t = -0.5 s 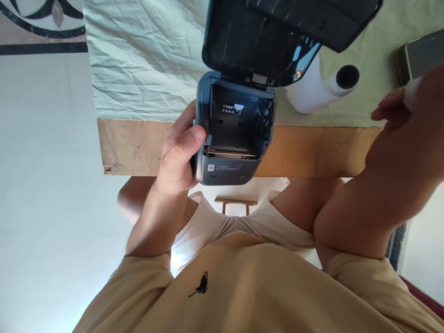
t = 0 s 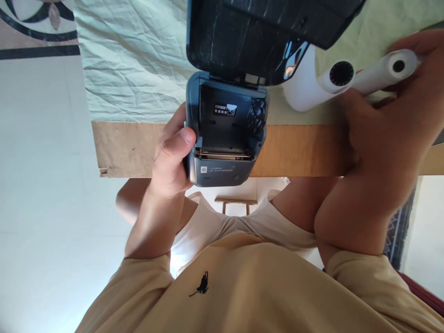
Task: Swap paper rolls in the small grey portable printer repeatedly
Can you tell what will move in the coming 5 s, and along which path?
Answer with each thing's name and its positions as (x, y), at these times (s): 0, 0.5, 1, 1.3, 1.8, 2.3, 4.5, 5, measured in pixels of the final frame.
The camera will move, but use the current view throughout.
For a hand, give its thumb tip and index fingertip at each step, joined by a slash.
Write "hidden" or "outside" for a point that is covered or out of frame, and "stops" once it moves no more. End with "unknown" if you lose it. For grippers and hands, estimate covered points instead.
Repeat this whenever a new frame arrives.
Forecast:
grey portable label printer: (226, 128) (225, 129) (225, 130) (225, 129) (227, 129) (228, 128) (215, 133) (220, 131)
white paper roll with narrow core: (383, 74) (372, 80) (377, 78) stops
white paper roll with wide black core: (327, 83) (327, 83) (303, 111) (312, 102) (309, 98) (309, 97) (241, 107) (222, 121)
right hand: (327, 108)/(378, 54) (324, 115)/(347, 52) (279, 123)/(289, 112) (302, 129)/(303, 85) (294, 119)/(308, 69) (309, 115)/(309, 59) (223, 125)/(232, 108) (233, 123)/(226, 122)

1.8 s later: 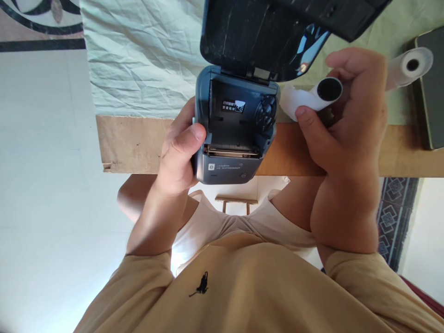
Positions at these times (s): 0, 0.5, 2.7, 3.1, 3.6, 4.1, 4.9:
grey portable label printer: (236, 125) (236, 125) (225, 129) (230, 127) stops
white paper roll with wide black core: (319, 96) (319, 95) (253, 102) (233, 116) (230, 115) (233, 115) (228, 126)
left hand: (172, 129)/(224, 104) (173, 129)/(221, 106) (179, 121)/(223, 112) (183, 122)/(223, 111) (190, 120)/(224, 113) (209, 120)/(226, 99) (185, 94)/(194, 11)
right hand: (302, 117)/(319, 66) (318, 114)/(322, 56) (233, 120)/(243, 104) (243, 118)/(235, 118) (256, 105)/(241, 120) (245, 120)/(239, 112) (249, 135)/(228, 137)

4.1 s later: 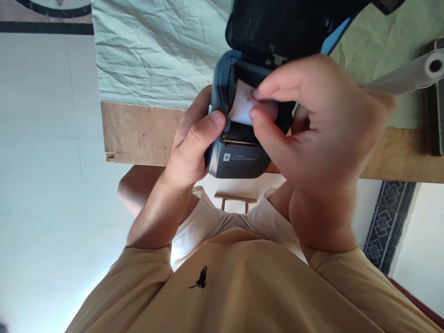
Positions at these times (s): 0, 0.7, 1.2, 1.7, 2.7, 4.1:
grey portable label printer: (246, 117) (249, 115) (249, 115) (253, 113) (254, 117) (253, 125)
white paper roll with wide black core: (250, 105) (249, 114) (252, 117) (250, 148) (249, 154) (249, 159)
right hand: (261, 112)/(257, 102) (270, 124)/(245, 127) unknown

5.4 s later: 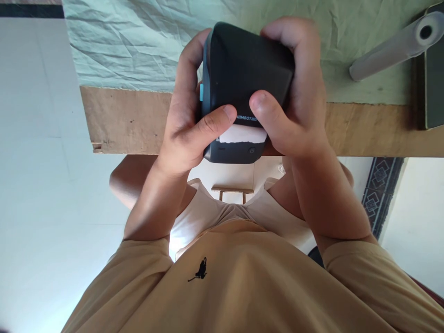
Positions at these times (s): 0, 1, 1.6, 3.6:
grey portable label printer: (245, 93) (246, 89) (241, 83) (233, 87)
white paper roll with wide black core: (242, 135) (242, 133) (234, 125) (240, 87)
right hand: (254, 106)/(252, 51) (255, 107)/(254, 39) (244, 129)/outside (246, 87)/(241, 69)

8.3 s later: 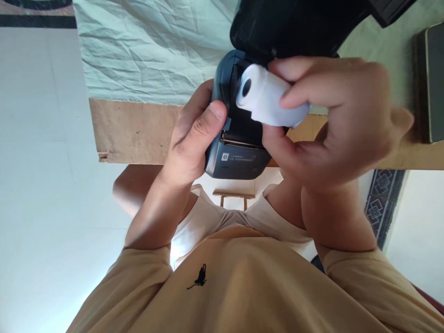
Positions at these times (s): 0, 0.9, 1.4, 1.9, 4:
grey portable label printer: (246, 117) (248, 115) (252, 117) (255, 113) (248, 107)
white paper roll with narrow core: (272, 96) (249, 122) (259, 125) (256, 156) (245, 148)
left hand: (222, 104)/(244, 91) (223, 119)/(237, 54) (245, 100)/outside (238, 148)/(237, 56) (187, 82)/(229, 73)
right hand: (274, 111)/(261, 108) (254, 151)/(264, 160) unknown

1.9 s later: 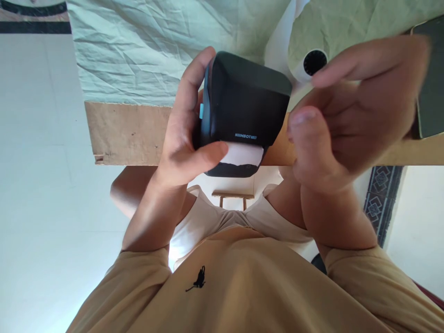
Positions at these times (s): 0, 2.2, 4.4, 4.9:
white paper roll with narrow core: (244, 154) (234, 146) (366, 60) (381, 53)
white paper roll with wide black core: (307, 68) (307, 68) (307, 68) (308, 81)
left hand: (227, 147)/(224, 58) (175, 84)/(218, 74) (178, 74)/(206, 43) (197, 112)/(222, 64)
right hand: (287, 115)/(292, 98) (250, 143)/(280, 45) (327, 92)/(391, 15) (289, 105)/(298, 63)

